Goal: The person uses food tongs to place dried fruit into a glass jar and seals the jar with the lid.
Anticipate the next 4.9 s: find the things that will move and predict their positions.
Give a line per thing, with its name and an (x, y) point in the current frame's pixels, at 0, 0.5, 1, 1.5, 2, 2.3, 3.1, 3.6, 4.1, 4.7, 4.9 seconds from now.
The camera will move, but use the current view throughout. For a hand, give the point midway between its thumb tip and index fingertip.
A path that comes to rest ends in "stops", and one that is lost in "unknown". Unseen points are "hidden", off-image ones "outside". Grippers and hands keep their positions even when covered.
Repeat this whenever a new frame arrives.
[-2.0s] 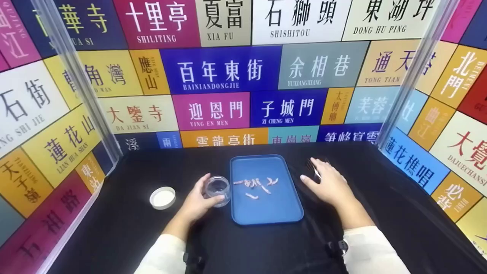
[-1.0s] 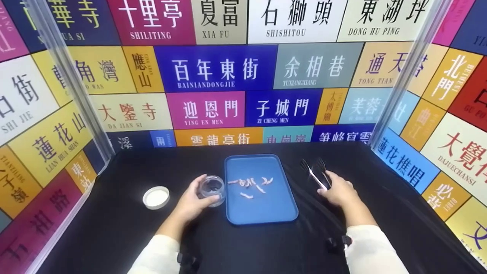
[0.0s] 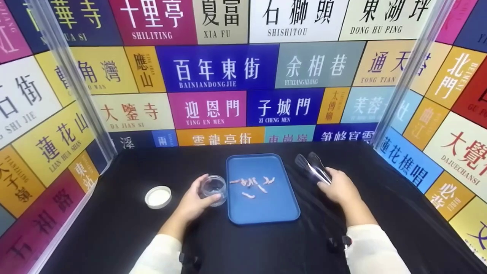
metal food tongs with black tips: (315, 169) (303, 168) (290, 174) (288, 180) (288, 181) (288, 181) (290, 181) (289, 181) (290, 181) (288, 178) (284, 176)
right hand: (327, 171) (315, 169) (303, 175) (301, 180) (301, 182) (300, 183) (303, 182) (303, 181) (302, 183) (301, 179) (296, 177)

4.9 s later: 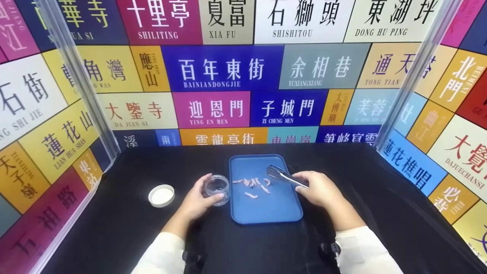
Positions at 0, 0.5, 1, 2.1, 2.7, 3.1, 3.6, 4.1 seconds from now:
metal food tongs with black tips: (287, 177) (268, 173) (248, 176) (238, 180) (255, 170) (266, 171) (277, 176) (281, 179)
right hand: (299, 178) (280, 175) (260, 177) (249, 180) (268, 171) (280, 172) (291, 175) (295, 179)

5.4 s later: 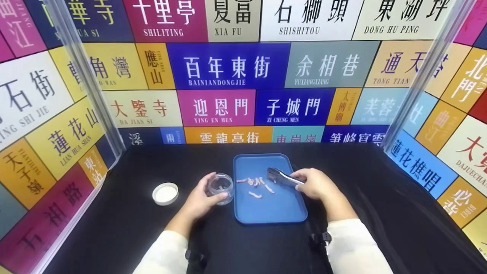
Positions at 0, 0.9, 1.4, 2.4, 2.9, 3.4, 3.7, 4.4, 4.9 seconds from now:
metal food tongs with black tips: (285, 178) (266, 171) (248, 174) (240, 178) (246, 173) (264, 171) (271, 172) (277, 177) (277, 177)
right hand: (299, 178) (278, 172) (260, 175) (252, 178) (260, 174) (278, 172) (285, 172) (292, 177) (291, 178)

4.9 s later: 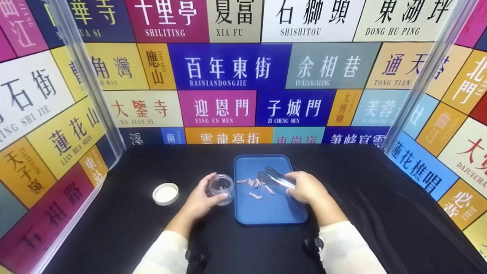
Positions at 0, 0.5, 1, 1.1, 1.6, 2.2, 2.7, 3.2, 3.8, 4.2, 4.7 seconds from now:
metal food tongs with black tips: (278, 178) (278, 179) (278, 178) (278, 177) (272, 173) (253, 175) (244, 180) (245, 179) (256, 173) (265, 173) (272, 177)
right hand: (292, 179) (292, 179) (292, 178) (292, 177) (285, 174) (265, 175) (256, 181) (257, 181) (268, 175) (279, 175) (286, 178)

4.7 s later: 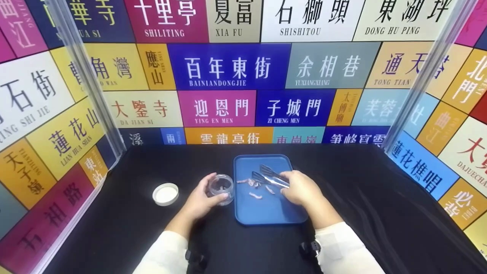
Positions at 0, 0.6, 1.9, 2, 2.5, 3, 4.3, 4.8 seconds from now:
metal food tongs with black tips: (272, 177) (273, 178) (273, 175) (272, 174) (270, 171) (259, 171) (244, 178) (250, 172)
pink dried fruit strip: (256, 184) (256, 184) (260, 177) (259, 176) (257, 171) (244, 171) (226, 178) hidden
right hand: (286, 178) (288, 179) (286, 178) (286, 177) (284, 173) (272, 173) (257, 180) (265, 175)

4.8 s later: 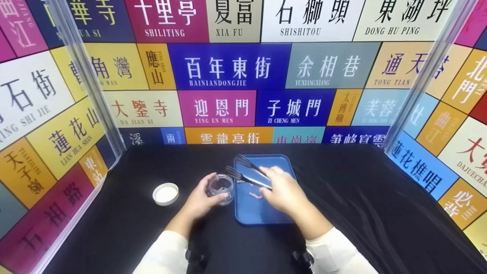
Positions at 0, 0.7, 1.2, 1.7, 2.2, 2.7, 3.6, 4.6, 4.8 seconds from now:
metal food tongs with black tips: (250, 172) (260, 175) (264, 180) (267, 180) (267, 180) (267, 178) (258, 174) (241, 177) (243, 175)
pink dried fruit strip: (251, 183) (251, 183) (253, 182) (254, 181) (255, 180) (255, 180) hidden (222, 176) hidden
right hand: (265, 174) (275, 176) (279, 181) (282, 182) (282, 181) (282, 180) (271, 176) (254, 180) (254, 179)

